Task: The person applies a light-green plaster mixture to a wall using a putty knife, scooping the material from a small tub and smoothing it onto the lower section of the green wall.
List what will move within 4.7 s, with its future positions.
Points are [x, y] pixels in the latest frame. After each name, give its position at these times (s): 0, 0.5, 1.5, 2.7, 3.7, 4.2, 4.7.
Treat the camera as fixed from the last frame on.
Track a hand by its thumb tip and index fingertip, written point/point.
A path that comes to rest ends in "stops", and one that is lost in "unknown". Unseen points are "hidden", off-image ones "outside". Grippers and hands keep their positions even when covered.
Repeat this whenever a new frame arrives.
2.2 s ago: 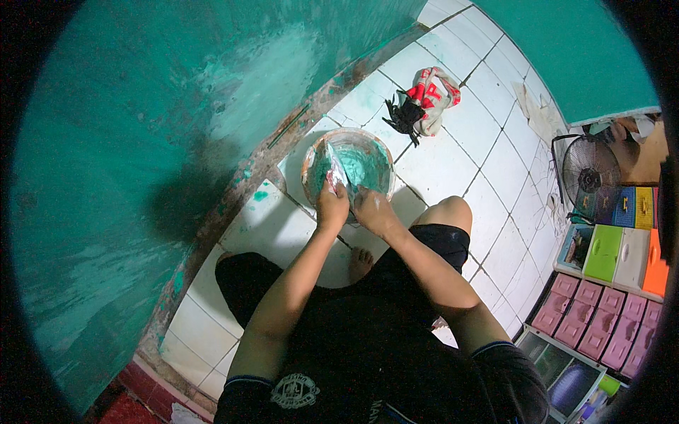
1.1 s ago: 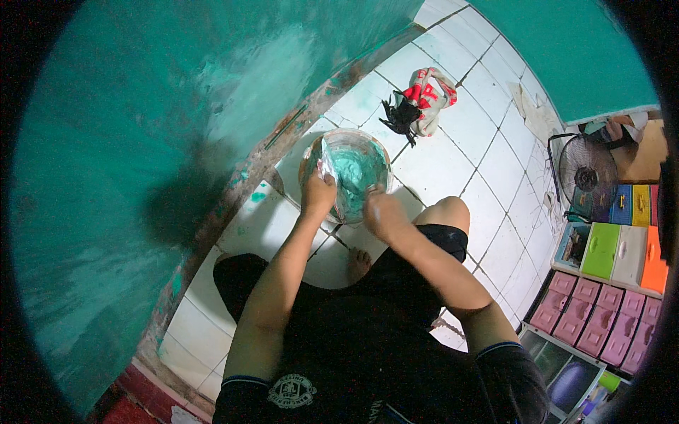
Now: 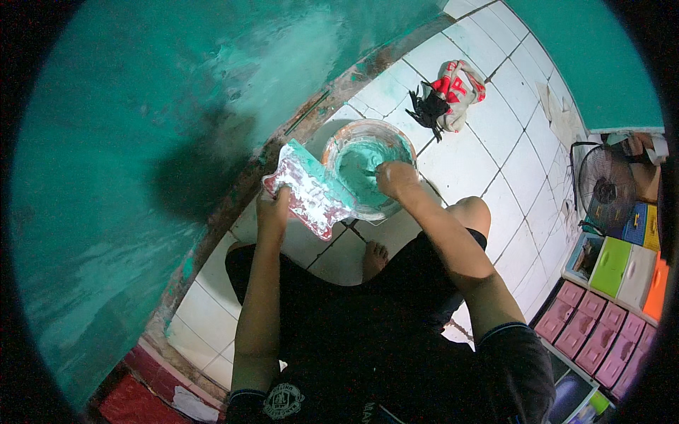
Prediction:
wide plaster-covered red scraper: [309, 191] [296, 196] [289, 199] [286, 205] stops
narrow putty knife: [369, 173] [369, 178] [379, 180] [360, 170] [361, 179] stops
left hand: [286, 187]/[290, 183] [271, 194]/[271, 188] [261, 202]/[262, 195] [261, 207]/[262, 200] [263, 209]/[262, 200] stops
right hand: [385, 180]/[384, 177] [384, 186]/[382, 184] [391, 185]/[392, 185] [367, 172]/[373, 174] [366, 185]/[367, 183] [373, 187]/[375, 186] [373, 190]/[374, 190]

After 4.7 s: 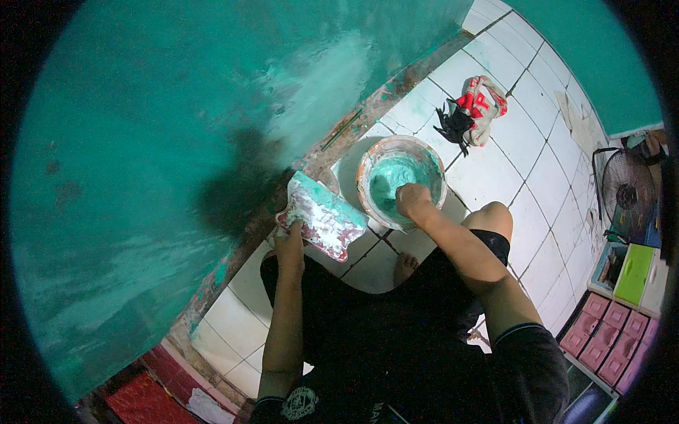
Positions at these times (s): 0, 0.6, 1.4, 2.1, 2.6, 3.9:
narrow putty knife: [392, 197] [407, 186] [401, 188] [427, 184] [391, 89] [320, 79]
right hand: [403, 203]/[404, 202] [413, 186]/[417, 187] [406, 189]/[419, 188] [445, 179]/[450, 193] [407, 104]/[404, 120] [309, 102]/[327, 89]

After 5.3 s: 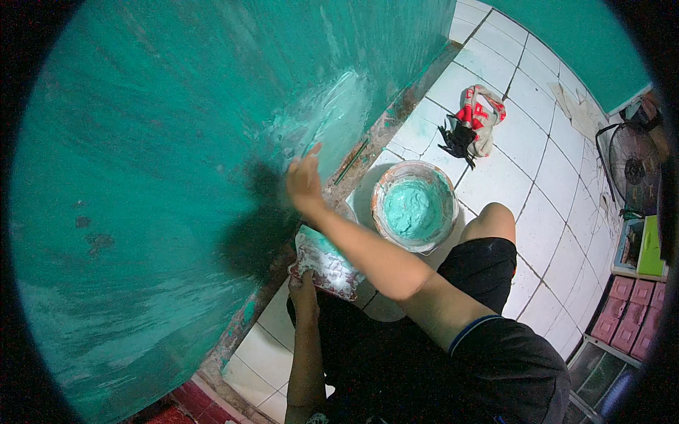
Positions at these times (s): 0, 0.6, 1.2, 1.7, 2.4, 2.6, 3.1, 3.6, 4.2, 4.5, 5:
wide plaster-covered red scraper: [325, 264] [325, 281] [328, 261] [326, 263] [309, 269] [306, 271] [304, 274] [304, 279] [298, 284] [308, 274] [312, 290]
narrow putty knife: [316, 134] [298, 167] [401, 223] [401, 213] [378, 164] [350, 142] [307, 164] [283, 173] [272, 192] [290, 168] [271, 191]
left hand: [308, 270]/[307, 263] [302, 276]/[300, 270] [307, 268]/[305, 261] [305, 270]/[304, 263] [288, 279]/[283, 270] [286, 282]/[281, 272] [284, 284]/[279, 274] [287, 286]/[282, 276] [286, 288]/[281, 279] [288, 285]/[285, 276] [293, 284]/[289, 276]
right hand: [296, 165]/[314, 147] [291, 202]/[300, 178] [411, 230]/[412, 229] [411, 219]/[416, 221] [405, 165]/[401, 175] [362, 150]/[357, 158] [298, 183]/[303, 176] [276, 202]/[288, 186] [265, 214]/[284, 191] [279, 185]/[296, 179] [246, 215]/[272, 199]

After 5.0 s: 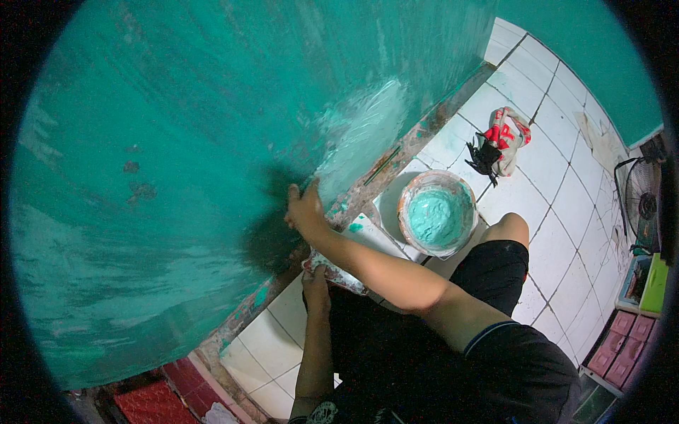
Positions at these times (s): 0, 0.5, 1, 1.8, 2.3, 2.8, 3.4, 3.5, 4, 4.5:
wide plaster-covered red scraper: [337, 275] [343, 258] [348, 255] [342, 252] [327, 258] [315, 270] stops
narrow putty knife: [317, 173] [422, 195] [415, 230] [443, 213] [344, 188] [305, 175] [301, 176] [295, 181] [297, 176] [299, 165]
left hand: [320, 265]/[317, 259] [319, 265]/[318, 259] [324, 259]/[322, 251] [319, 258]/[317, 250] [307, 268]/[303, 258] [301, 275]/[297, 265] stops
right hand: [291, 190]/[316, 182] [435, 214]/[430, 214] [427, 242]/[427, 239] [458, 211]/[460, 222] [351, 202]/[348, 203] [278, 189]/[304, 171] [282, 190]/[293, 185] [278, 198]/[291, 192] [273, 198]/[297, 184] [276, 191]/[293, 181]

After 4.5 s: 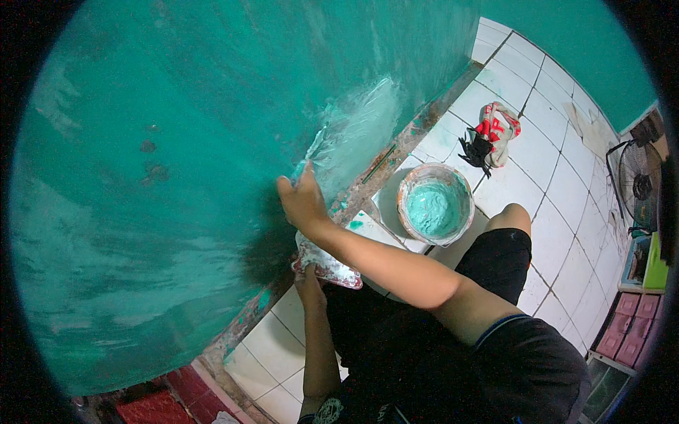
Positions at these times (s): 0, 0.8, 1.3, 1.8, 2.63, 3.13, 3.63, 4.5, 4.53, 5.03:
wide plaster-covered red scraper: [326, 263] [325, 257] [325, 252] [322, 257] [332, 251] [349, 253] stops
narrow putty knife: [312, 152] [327, 161] [330, 165] [323, 177] [295, 203] [308, 211] [304, 212] [448, 200] [447, 202] [431, 225]
left hand: [313, 263]/[310, 255] [311, 262]/[308, 255] [310, 260]/[305, 252] [308, 263]/[304, 256] [312, 259]/[308, 253] [324, 261]/[321, 257] [327, 266]/[324, 263] stops
right hand: [290, 175]/[306, 168] [321, 169]/[313, 175] [315, 172]/[305, 185] [306, 185]/[298, 194] [283, 204]/[279, 214] [302, 207]/[295, 216] [299, 209]/[289, 218] [460, 208]/[464, 206] [458, 211]/[461, 209] [437, 232]/[438, 228]

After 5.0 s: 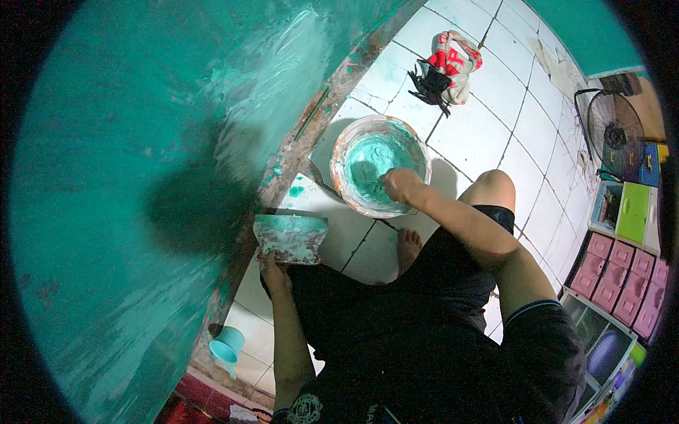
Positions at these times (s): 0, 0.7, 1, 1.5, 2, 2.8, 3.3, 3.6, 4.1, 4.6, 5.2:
wide plaster-covered red scraper: [290, 237] [287, 239] [288, 239] [287, 239] [284, 239] [282, 241] [284, 240] [281, 239] [286, 237] [278, 254] [286, 241]
narrow putty knife: [376, 181] [374, 171] [386, 165] [294, 187] [224, 192] [230, 192] [230, 174] [245, 189] [276, 173] [255, 188] [275, 155]
right hand: [385, 189]/[384, 183] [390, 175]/[395, 174] [409, 165]/[413, 169] [318, 187]/[321, 195] [233, 187]/[233, 197] [244, 188]/[240, 195] [244, 165]/[240, 170] [248, 174]/[245, 179] [275, 169]/[278, 177] [244, 213]/[249, 208] [262, 186]/[268, 190]

